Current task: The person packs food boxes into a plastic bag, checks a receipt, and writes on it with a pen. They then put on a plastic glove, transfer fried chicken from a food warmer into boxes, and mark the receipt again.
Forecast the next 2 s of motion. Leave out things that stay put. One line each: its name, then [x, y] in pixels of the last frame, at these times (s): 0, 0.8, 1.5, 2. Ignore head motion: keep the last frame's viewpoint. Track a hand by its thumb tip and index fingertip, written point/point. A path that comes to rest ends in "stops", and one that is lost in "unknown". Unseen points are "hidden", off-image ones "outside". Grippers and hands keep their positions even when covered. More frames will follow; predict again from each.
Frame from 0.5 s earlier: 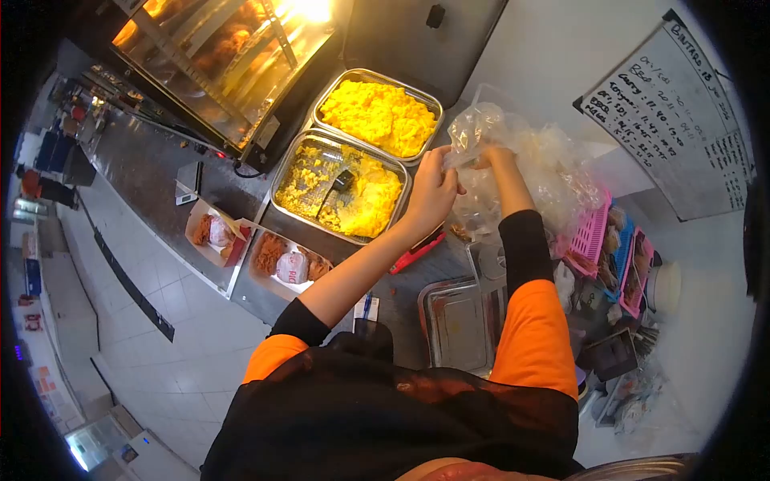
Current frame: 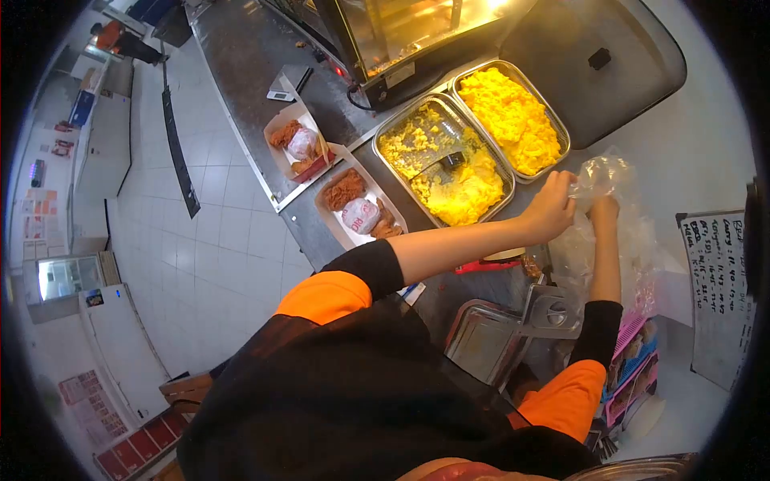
large clear plastic bag: [605, 228] [614, 248] [623, 265] [614, 271]
small clear cups of green sauce: hidden hidden [618, 296] [523, 288]
left hand: [570, 202]/[572, 182] [560, 228]/[568, 207] [568, 222]/[576, 199] [513, 285]/[532, 255]
right hand: [593, 200]/[599, 189] [574, 226]/[577, 224] [623, 309]/[625, 295] [550, 277]/[538, 268]

